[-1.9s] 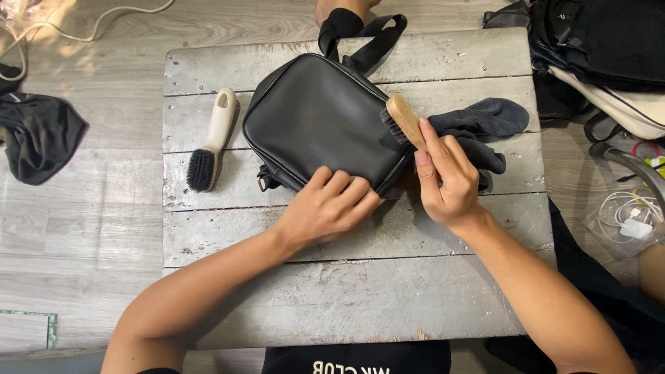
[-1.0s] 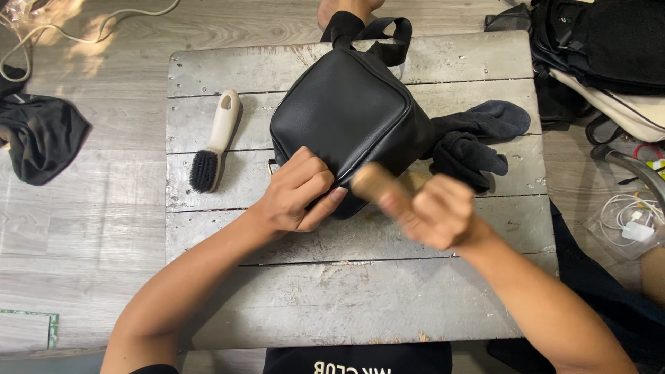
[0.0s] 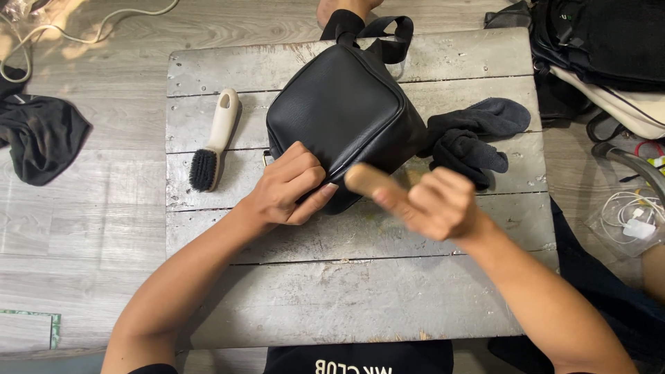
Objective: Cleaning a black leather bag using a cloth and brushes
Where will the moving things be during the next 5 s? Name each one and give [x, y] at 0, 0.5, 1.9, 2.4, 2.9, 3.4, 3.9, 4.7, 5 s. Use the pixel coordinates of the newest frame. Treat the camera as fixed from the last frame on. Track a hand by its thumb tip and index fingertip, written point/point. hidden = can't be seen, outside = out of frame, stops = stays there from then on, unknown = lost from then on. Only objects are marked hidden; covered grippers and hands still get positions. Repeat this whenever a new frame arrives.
black leather bag: [344, 121] [342, 119] [322, 109] [320, 113] [352, 99] [361, 101] [364, 101] [361, 106] [364, 109]
wooden-handled brush: [380, 188] [400, 167] [431, 130] [430, 128] [431, 134] [418, 152] [406, 181] [436, 120] [433, 121]
left hand: [332, 185]/[324, 186] [333, 182]/[323, 185] [377, 194]/[353, 180] [390, 166]/[377, 167] [366, 172]/[342, 176] [365, 184]/[342, 185] [367, 187]/[343, 186] [374, 191]/[350, 189] [371, 198]/[344, 189]
right hand: [410, 186]/[372, 187] [411, 197]/[391, 167] [433, 153]/[427, 130] [433, 151]/[428, 126] [438, 153]/[419, 138] [436, 177]/[418, 159] [419, 198]/[398, 184] [442, 141]/[437, 115] [446, 144]/[441, 124]

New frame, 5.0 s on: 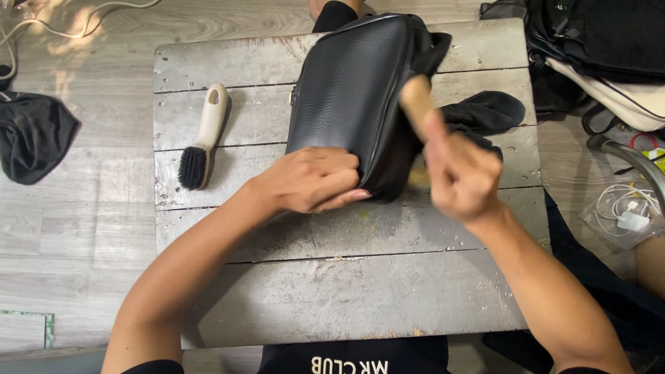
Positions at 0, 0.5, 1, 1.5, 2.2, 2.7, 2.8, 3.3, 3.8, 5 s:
wooden-handled brush: [426, 114] [429, 112] [390, 180] [417, 127] [398, 156] [391, 172] [419, 125] [377, 193] [409, 135] [385, 188]
left hand: [363, 194]/[335, 185] [357, 195]/[334, 191] [349, 189]/[326, 188] stops
right hand: [439, 138]/[434, 118] [445, 137]/[437, 112] [405, 193]/[384, 184] [431, 155]/[417, 128] [426, 182]/[404, 165] [413, 194]/[395, 180] [434, 153]/[422, 130] [401, 208]/[373, 195] [431, 157]/[414, 134] [410, 200]/[389, 192]

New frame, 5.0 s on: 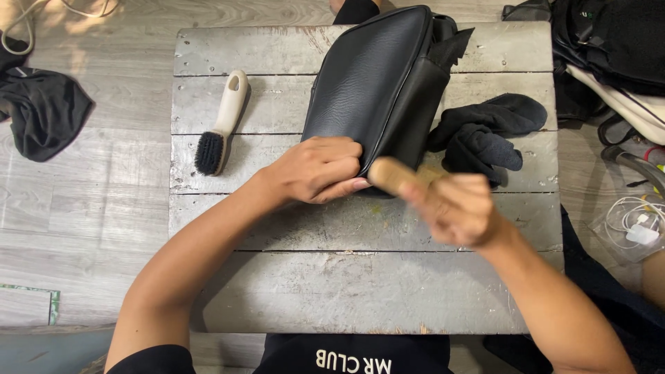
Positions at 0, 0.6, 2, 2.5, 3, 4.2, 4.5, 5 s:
black leather bag: [376, 96] [376, 98] [362, 88] [370, 95] [367, 96] [364, 91] [354, 88] [354, 82]
dark gray cleaning cloth: [485, 133] [485, 133] [472, 127] [422, 166] [446, 123] [404, 183] [418, 161] [422, 156]
left hand: [368, 183]/[343, 180] [368, 184]/[343, 181] [380, 174]/[354, 169] [381, 185]/[358, 180] [383, 187]/[360, 179] [380, 178]/[355, 175] [380, 176]/[357, 171] [377, 168]/[352, 168]
right hand: [427, 199]/[407, 190] [420, 193]/[402, 179] [459, 120]/[470, 108] [414, 169]/[415, 154] [432, 134]/[435, 120] [387, 217]/[385, 200] [397, 181]/[404, 166] [416, 166]/[419, 150]

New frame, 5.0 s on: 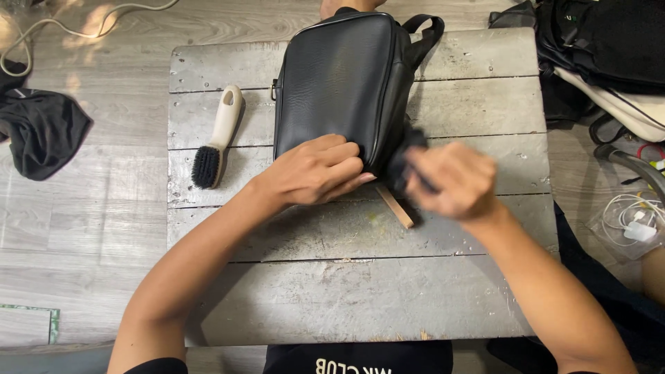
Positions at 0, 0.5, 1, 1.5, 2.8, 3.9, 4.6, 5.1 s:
black leather bag: [343, 93] [340, 86] [337, 81] [351, 102] [364, 92] [369, 94] stops
wooden-handled brush: [389, 201] [389, 201] [358, 240] [349, 268] stops
dark gray cleaning cloth: [410, 163] [449, 132] [458, 139] [458, 139] [468, 135] [432, 150] [389, 192] [403, 181]
left hand: [369, 176]/[345, 176] [364, 161]/[334, 166] [363, 159]/[339, 163] [384, 196]/[363, 179] [359, 177]/[337, 160] [371, 170]/[354, 169] [375, 178]/[358, 175] [373, 175]/[355, 173]
right hand: [407, 172]/[411, 157] [419, 132]/[455, 90] [370, 246]/[380, 242] [424, 188]/[446, 184] [454, 149]/[476, 113] [417, 168]/[420, 149] [359, 214]/[357, 204] [372, 207]/[375, 193]

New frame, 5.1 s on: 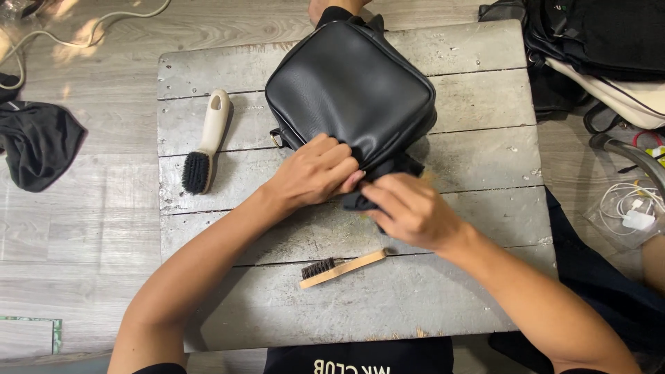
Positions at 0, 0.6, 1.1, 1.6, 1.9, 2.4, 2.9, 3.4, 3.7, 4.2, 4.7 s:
black leather bag: [350, 98] [344, 96] [346, 99] [345, 102] [345, 102] [355, 103] [363, 99] [348, 95] [343, 89] [340, 87] [345, 85]
dark gray cleaning cloth: [384, 181] [419, 146] [435, 144] [450, 132] [456, 129] [450, 143] [450, 133] [426, 150] [387, 179] [397, 166] [425, 137]
left hand: [360, 175]/[342, 174] [358, 176]/[341, 174] [359, 184]/[344, 179] [363, 186]/[348, 179] [360, 190]/[339, 171] [313, 167]/[325, 94] [325, 165]/[320, 138] [336, 165]/[321, 154] [341, 165]/[324, 158] [352, 182]/[331, 159] [331, 161]/[320, 144]
right hand: [362, 206]/[364, 193] [401, 153]/[423, 144] [424, 133]/[441, 130] [445, 112]/[461, 114] [448, 105]/[467, 103] [439, 146]/[445, 109] [428, 134]/[460, 111] [418, 156]/[446, 133] [379, 177]/[416, 163] [385, 165]/[420, 147] [412, 138]/[447, 118]

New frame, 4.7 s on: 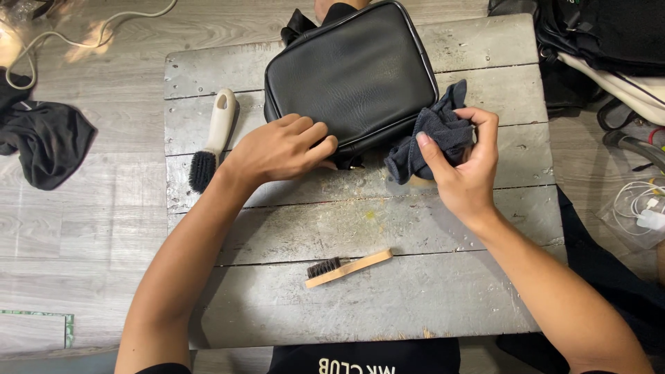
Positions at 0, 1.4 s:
black leather bag: [351, 83] [362, 93]
dark gray cleaning cloth: [433, 136] [483, 97]
left hand: [337, 161]/[326, 143] [359, 170]/[350, 161]
right hand: [420, 137]/[456, 117] [466, 110]/[489, 82]

